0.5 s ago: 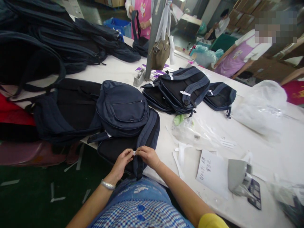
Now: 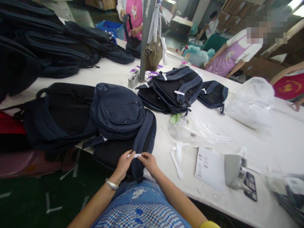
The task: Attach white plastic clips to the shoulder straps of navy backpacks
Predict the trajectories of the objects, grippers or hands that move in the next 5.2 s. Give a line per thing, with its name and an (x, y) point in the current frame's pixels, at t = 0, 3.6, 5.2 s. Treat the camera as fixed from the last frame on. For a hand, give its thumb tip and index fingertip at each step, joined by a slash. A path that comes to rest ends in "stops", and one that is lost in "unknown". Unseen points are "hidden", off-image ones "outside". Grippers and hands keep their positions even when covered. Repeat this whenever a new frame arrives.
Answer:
navy backpack: (117, 111) hidden (122, 145)
white plastic clip: (136, 155) (185, 86) (185, 86)

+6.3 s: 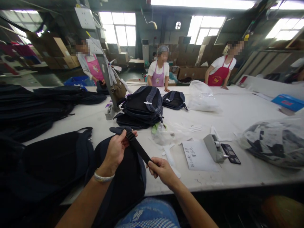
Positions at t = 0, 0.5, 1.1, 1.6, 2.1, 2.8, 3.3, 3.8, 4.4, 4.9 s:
navy backpack: (119, 174) (117, 173) (117, 176) (115, 171) (114, 170) (113, 174) (112, 175) (113, 179) (114, 174) (114, 177)
left hand: (127, 130)/(133, 131) (123, 132)/(126, 133) (124, 136)/(126, 136) (126, 138)/(129, 137) (127, 143)/(129, 142) (145, 185)/(145, 184) (138, 181)/(140, 180) (139, 188)/(139, 185) (140, 189)/(138, 183) (142, 189)/(140, 187)
right hand: (149, 161)/(148, 168) (142, 174)/(142, 181) (138, 179)/(137, 185) (135, 170)/(137, 158) (133, 161)/(134, 163) (133, 171)/(131, 169) (133, 174)/(130, 169) (165, 167)/(164, 167) (142, 195)/(143, 197) (163, 157)/(165, 158)

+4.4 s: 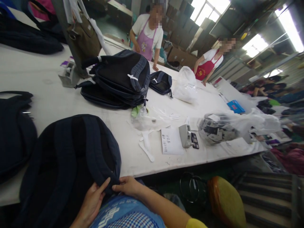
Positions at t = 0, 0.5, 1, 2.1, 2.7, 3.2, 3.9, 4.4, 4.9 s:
navy backpack: (72, 168) (74, 170) (78, 167) (81, 168) (80, 170) (80, 172) (78, 175) (75, 173) (74, 174)
white plastic clip: hidden (146, 136) (147, 139) (101, 181) (108, 177) (96, 185) (95, 194) (94, 193) (104, 184)
left hand: (111, 180)/(109, 174) (113, 179)/(111, 176) (118, 176)/(115, 173) (117, 174)/(115, 171) (121, 177)/(118, 170) (113, 183)/(109, 179) (103, 188)/(105, 181) (98, 188)/(100, 186) (98, 189)/(97, 187)
right hand: (113, 187)/(114, 187) (142, 144)/(143, 144) (148, 140)/(150, 144) (113, 174)/(114, 175) (118, 171)/(122, 170) (112, 177)/(116, 177) (105, 179)/(114, 175) (113, 175)/(111, 173) (120, 174)/(109, 177)

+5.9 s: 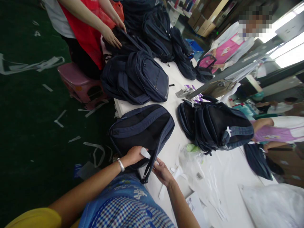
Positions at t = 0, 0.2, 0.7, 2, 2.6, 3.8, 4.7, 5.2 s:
white plastic clip: (146, 154) (148, 155) (147, 154) (146, 152) (146, 152) (155, 160) (142, 148) (141, 148)
left hand: (147, 156)/(149, 150) (149, 156)/(152, 154) (152, 161)/(153, 157) (151, 158)/(155, 155) (149, 153)/(152, 151) (149, 156)/(149, 155) (149, 157)/(150, 153) (145, 156)/(146, 149)
right hand: (155, 164)/(153, 159) (158, 165)/(156, 160) (158, 164)/(156, 159) (154, 161)/(154, 157) (153, 159)/(152, 157) (161, 164)/(159, 161) (150, 159)/(147, 160) (149, 161)/(148, 161)

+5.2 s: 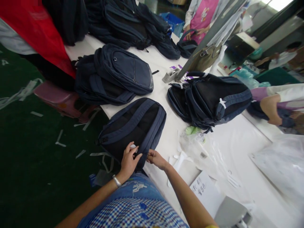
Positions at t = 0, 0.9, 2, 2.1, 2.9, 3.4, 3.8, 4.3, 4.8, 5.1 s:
navy backpack: (134, 129) (137, 130) (139, 129) (139, 129) (135, 134) (132, 131) (135, 131) (138, 127) stops
white plastic clip: (134, 147) (137, 155) (137, 154) (137, 154) (137, 157) (135, 154) (137, 155) stops
left hand: (140, 153)/(140, 146) (139, 154)/(129, 145) (135, 156)/(136, 153) stops
right hand: (145, 157)/(145, 157) (148, 161)/(143, 155) (140, 153)/(140, 153) (140, 153)/(140, 153) (137, 155)/(138, 154) stops

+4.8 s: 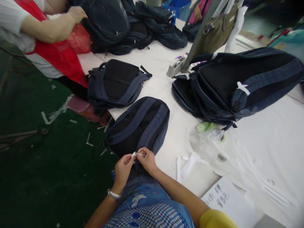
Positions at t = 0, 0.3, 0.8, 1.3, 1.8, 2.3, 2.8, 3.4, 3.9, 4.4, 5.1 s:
navy backpack: (139, 127) (139, 127) (139, 127) (140, 127) (139, 126) (138, 126) (138, 127) (138, 130) (138, 129) (119, 127) (101, 130)
white plastic clip: (135, 155) (136, 155) (136, 155) (136, 154) (137, 154) (136, 154) (138, 154) (143, 157) (144, 155) (144, 155) hidden
left hand: (135, 157)/(134, 155) (135, 158)/(136, 156) (136, 156)/(136, 154) (136, 155)/(135, 153) (135, 155)/(132, 152) (133, 154)/(131, 151) (138, 152)/(136, 149) (143, 155)/(145, 153) (119, 146)/(119, 141) (99, 122)/(107, 123) (91, 110)/(99, 105)
right hand: (137, 154)/(138, 154) (137, 155)/(138, 155) (137, 153)/(136, 154) (137, 155)/(138, 155) (140, 154)/(140, 155) (140, 154)/(140, 155) (143, 155)/(144, 151) (149, 157)/(151, 159) (126, 151)/(126, 153) (117, 122)/(119, 124) (106, 108)/(105, 103)

